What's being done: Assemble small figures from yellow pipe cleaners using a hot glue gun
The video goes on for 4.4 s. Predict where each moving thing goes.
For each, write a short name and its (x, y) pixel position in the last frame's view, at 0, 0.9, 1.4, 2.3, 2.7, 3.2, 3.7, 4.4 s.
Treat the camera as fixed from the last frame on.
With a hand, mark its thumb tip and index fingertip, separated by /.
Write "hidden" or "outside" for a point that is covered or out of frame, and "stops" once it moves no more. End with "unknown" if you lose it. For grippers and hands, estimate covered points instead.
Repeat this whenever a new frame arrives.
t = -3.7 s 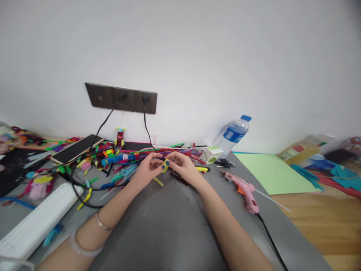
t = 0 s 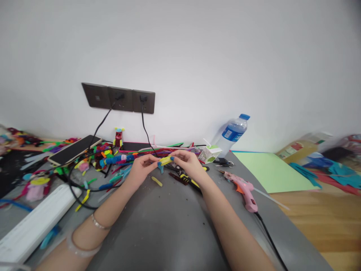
left hand: (161, 163)/(160, 162) (160, 163)/(159, 162) (161, 163)/(159, 162) (161, 160)/(157, 159) (157, 157)/(159, 154) (161, 162)/(159, 156) (161, 161)/(159, 153) (161, 163)/(156, 156)
right hand: (170, 159)/(170, 157) (171, 159)/(170, 158) (170, 159)/(169, 157) (169, 159)/(169, 157) (170, 157)/(168, 157) (166, 158)/(163, 160) (164, 161)/(165, 158) (163, 163)/(166, 159)

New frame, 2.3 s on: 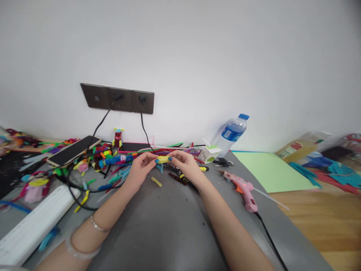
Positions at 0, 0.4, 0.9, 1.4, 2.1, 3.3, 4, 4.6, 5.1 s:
thick yellow pipe cleaner figure: (163, 160) (164, 157) (160, 159) (161, 158) (159, 159) (160, 160) (163, 165) (163, 163) (156, 157)
pink hot glue gun: (243, 186) (243, 186) (243, 186) (243, 186) (243, 186) (243, 186) (243, 187) (263, 172) (191, 150)
left hand: (160, 160)/(157, 159) (157, 157)/(158, 155) (160, 163)/(158, 156) (160, 162)/(158, 153) (160, 163)/(156, 157) (159, 164)/(157, 158) (163, 169)/(162, 164) (161, 169)/(162, 162) (156, 160)/(156, 155)
right hand: (168, 159)/(168, 158) (169, 157)/(168, 158) (165, 158)/(163, 160) (163, 161)/(165, 158) (163, 163)/(165, 159) (166, 163)/(164, 155) (242, 187)/(252, 196) (258, 183)/(253, 186) (190, 156)/(182, 164)

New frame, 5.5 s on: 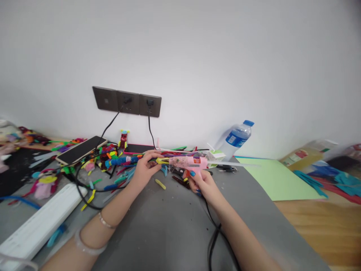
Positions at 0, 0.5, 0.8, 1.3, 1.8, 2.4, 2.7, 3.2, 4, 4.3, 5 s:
right hand: (190, 170)/(185, 179) (188, 171)/(188, 182) (189, 170)/(188, 181) (189, 169)/(192, 181) (190, 169)/(196, 181) (191, 168)/(197, 181) (191, 167)/(196, 179) (193, 168)/(193, 178) (189, 171)/(195, 184) (189, 170)/(196, 185) (191, 168)/(194, 181)

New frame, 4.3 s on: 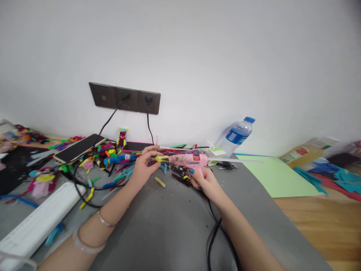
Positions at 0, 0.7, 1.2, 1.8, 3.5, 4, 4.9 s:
thick yellow pipe cleaner figure: (162, 159) (161, 157) (160, 156) (159, 155) (161, 155) (156, 152) (161, 157)
short yellow pipe cleaner piece: (160, 181) (160, 181) (160, 181) (160, 181) (160, 181) (158, 181) (193, 169)
pink hot glue gun: (191, 161) (193, 159) (195, 159) (194, 159) hidden (249, 191) (249, 191)
left hand: (160, 163)/(162, 157) (160, 160)/(160, 155) (159, 159)/(159, 154) (160, 158)/(157, 153) (161, 158)/(157, 152) (156, 154)/(154, 148) (162, 158)/(159, 150)
right hand: (189, 168)/(196, 183) (190, 166)/(194, 179) (192, 166)/(188, 174) (190, 167)/(190, 175) unknown

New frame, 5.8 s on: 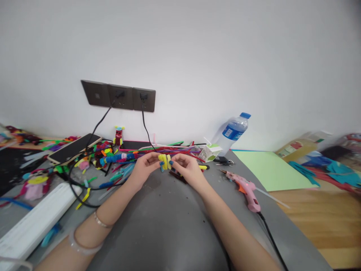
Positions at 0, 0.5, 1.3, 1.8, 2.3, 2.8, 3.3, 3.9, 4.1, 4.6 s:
right hand: (170, 163)/(171, 164) (169, 164)/(170, 164) (171, 164)/(171, 165) (170, 164)/(171, 166) (179, 159)/(177, 151) (170, 170)/(168, 159) (170, 169)/(167, 160) (170, 169)/(166, 161) (170, 169)/(166, 160) (173, 169)/(171, 157)

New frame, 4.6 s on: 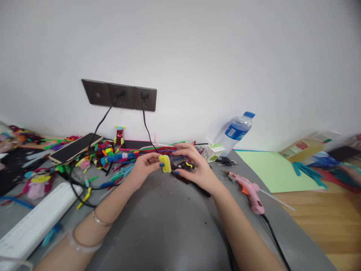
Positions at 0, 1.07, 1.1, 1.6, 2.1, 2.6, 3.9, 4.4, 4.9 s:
right hand: (174, 169)/(172, 157) (172, 168)/(168, 162) stops

